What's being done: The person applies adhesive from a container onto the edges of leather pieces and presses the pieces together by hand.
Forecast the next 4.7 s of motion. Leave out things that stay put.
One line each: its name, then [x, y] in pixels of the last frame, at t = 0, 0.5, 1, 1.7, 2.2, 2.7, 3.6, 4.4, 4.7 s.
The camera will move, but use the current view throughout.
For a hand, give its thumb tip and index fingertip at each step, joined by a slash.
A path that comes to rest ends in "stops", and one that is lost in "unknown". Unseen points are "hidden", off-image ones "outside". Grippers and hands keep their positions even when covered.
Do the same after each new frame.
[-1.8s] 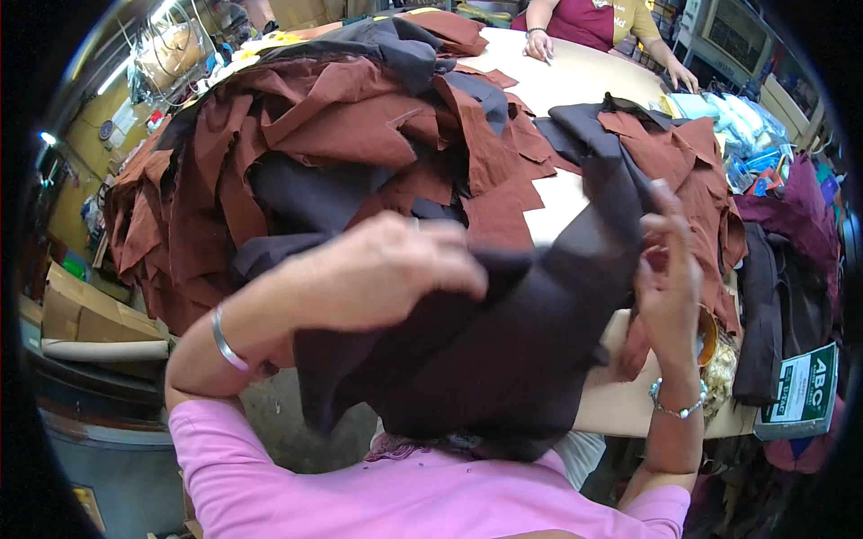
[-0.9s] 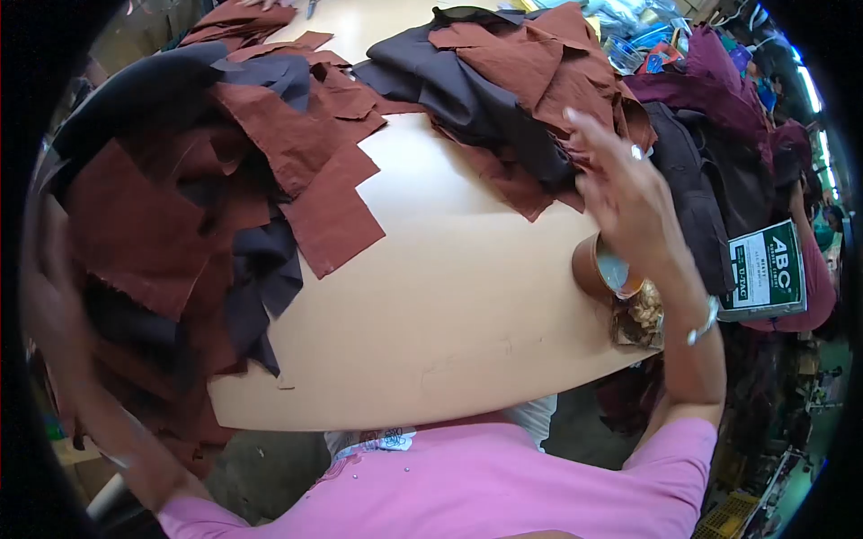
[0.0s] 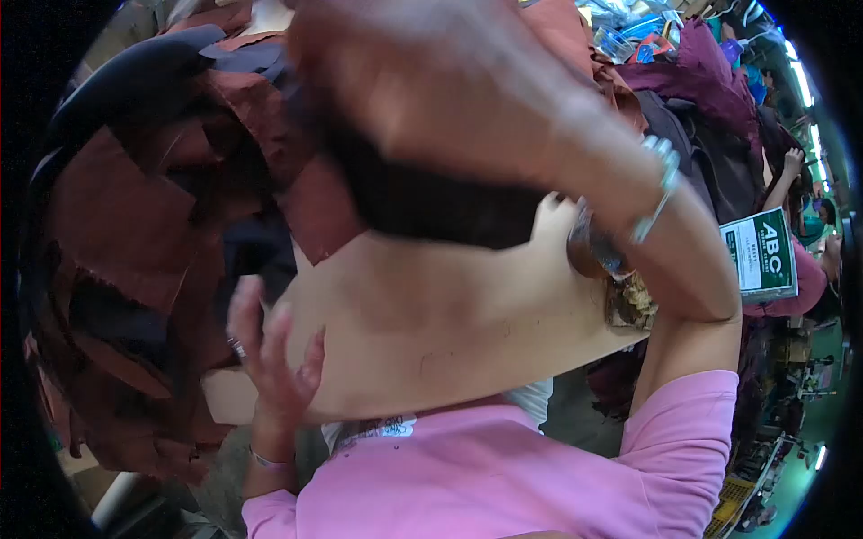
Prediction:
dark grey and rust-brown fabric piece: [411, 168] [360, 282] [381, 297] [303, 280] [309, 269] [320, 287] [340, 313] [315, 307] [322, 304]
left hand: [312, 324]/[279, 300] [329, 353]/[322, 318] [419, 327]/[439, 254] [202, 359]/[205, 307] [174, 217]/[212, 156] [357, 379]/[350, 359] [415, 378]/[445, 357] [316, 348]/[311, 348] [334, 358]/[353, 334]
right hand: [335, 70]/[229, 35] [504, 314]/[502, 249] [516, 367]/[511, 305] [510, 264]/[527, 200] [496, 199]/[466, 126] [492, 280]/[452, 234] [522, 225]/[470, 169] [505, 270]/[455, 232] [513, 267]/[471, 230]

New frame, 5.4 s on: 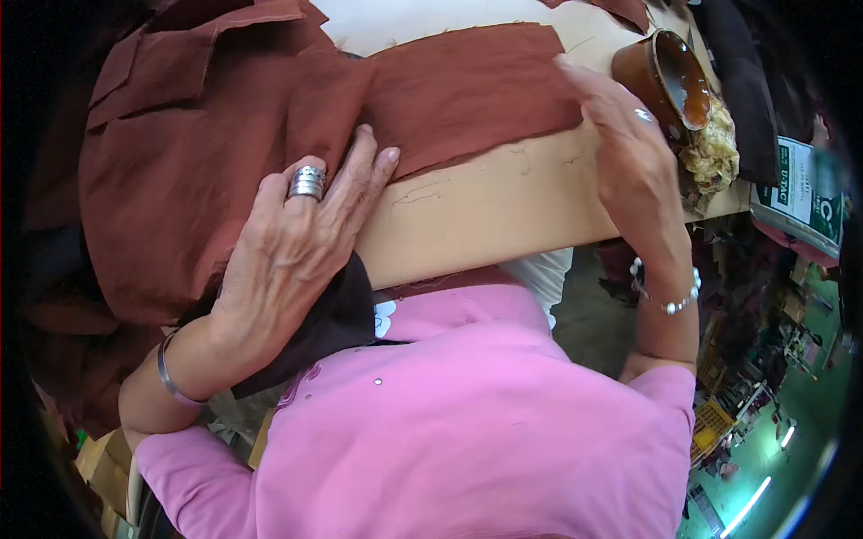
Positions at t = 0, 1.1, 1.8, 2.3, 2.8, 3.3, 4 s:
dark grey and rust-brown fabric piece: [263, 141] [282, 136] [279, 134] [280, 136] [280, 137] [287, 133] [271, 153]
right hand: [599, 121]/[565, 68] [621, 173]/[606, 127] [607, 149]/[583, 96] [594, 150]/[558, 95] [521, 187]/[456, 144] [657, 123]/[673, 81] [427, 222]/[463, 131]

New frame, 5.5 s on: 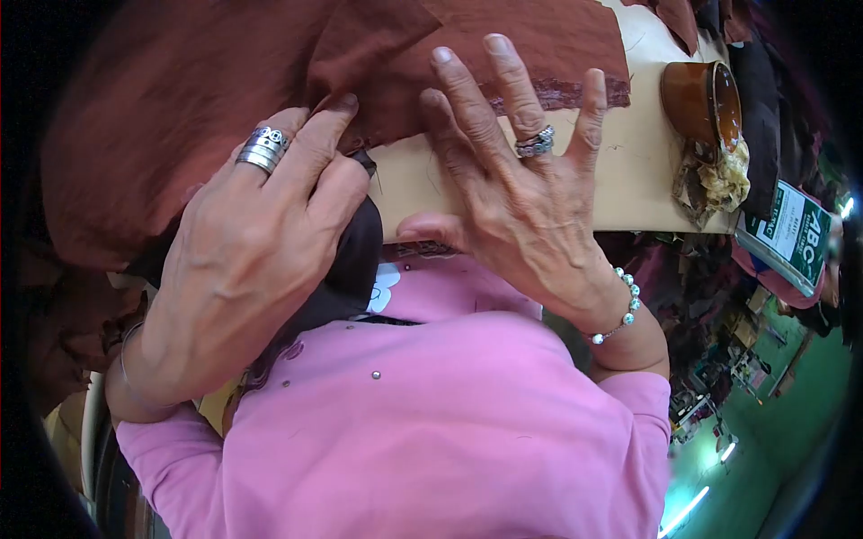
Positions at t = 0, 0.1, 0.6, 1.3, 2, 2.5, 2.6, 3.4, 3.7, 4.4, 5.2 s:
dark grey and rust-brown fabric piece: [256, 88] [256, 88] [254, 82] [260, 72] [159, 122] [279, 101] [278, 99] [265, 81] [275, 71] hidden [221, 19]
left hand: [307, 201]/[337, 150] [303, 201]/[331, 150] [295, 184]/[321, 147] [300, 193]/[327, 155] [301, 208]/[311, 148] unknown
right hand: [426, 203]/[447, 100] [396, 222]/[427, 112] [385, 220]/[396, 127] [416, 227]/[438, 125] unknown

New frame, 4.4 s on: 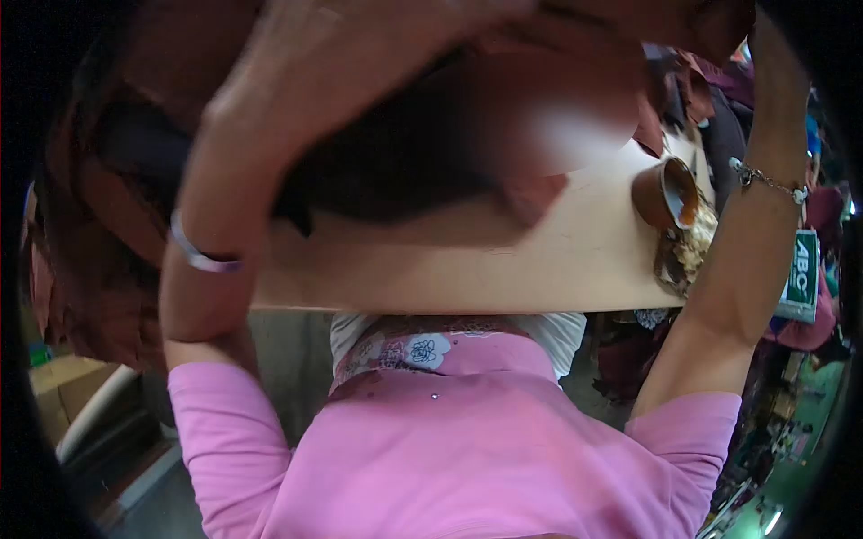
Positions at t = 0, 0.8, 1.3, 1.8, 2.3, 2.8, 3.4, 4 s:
dark grey and rust-brown fabric piece: [445, 115] [383, 160] [399, 129] [388, 178] [371, 187] [298, 124] [396, 175] [435, 171]
left hand: [387, 17]/[398, 5] [177, 196]/[198, 170] [124, 172]/[144, 146] [278, 114]/[312, 78] [404, 129]/[419, 82] unknown
right hand: outside [536, 55]/outside outside [564, 130]/[553, 71] [614, 67]/[595, 23] [640, 2]/outside [610, 218]/[597, 172] [658, 224]/[671, 194]

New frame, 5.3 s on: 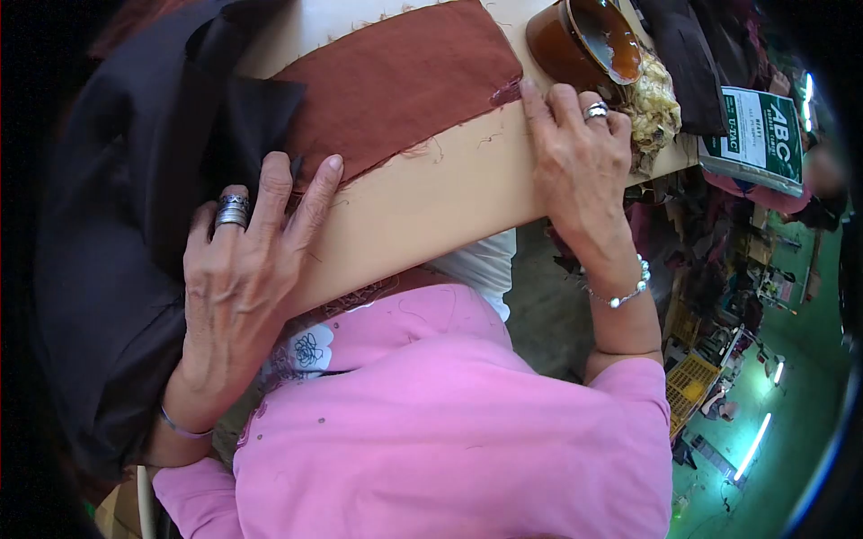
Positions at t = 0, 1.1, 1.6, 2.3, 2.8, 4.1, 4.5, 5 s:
dark grey and rust-brown fabric piece: [196, 168] [191, 164] [188, 170] [195, 175] [185, 177] [160, 212] stops
left hand: [270, 223]/[332, 156] [266, 233]/[302, 178] [270, 235]/[314, 176] [268, 245]/[308, 180] [251, 255]/[301, 183] [246, 276]/[258, 245] [250, 257]/[254, 237] [253, 255]/[255, 228]
right hand: [551, 128]/[521, 74] [602, 85]/[614, 31] [608, 109]/[624, 82] [456, 190]/[413, 136] [431, 199]/[383, 148] [356, 232]/[300, 184] [362, 225]/[297, 192] [354, 223]/[289, 213]

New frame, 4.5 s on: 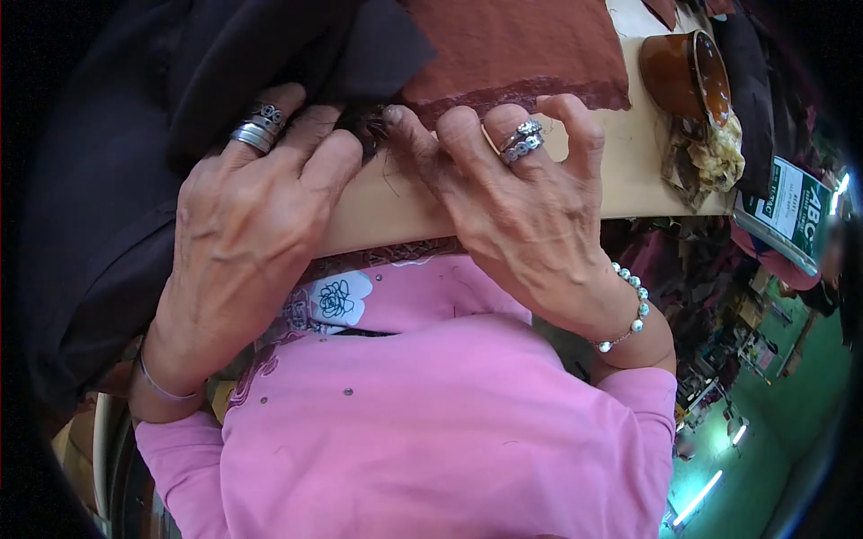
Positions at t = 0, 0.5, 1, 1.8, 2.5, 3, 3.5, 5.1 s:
dark grey and rust-brown fabric piece: [209, 81] [211, 77] [210, 76] [219, 45] hidden hidden hidden hidden
left hand: [311, 168]/[325, 144] [317, 166]/[332, 133] [317, 162]/[333, 135] [318, 139]/[323, 125] [130, 250]/[96, 215] unknown
right hand: [454, 170]/[395, 109] [447, 165]/[375, 130] [473, 183]/[390, 141] [676, 161]/[685, 103] unknown

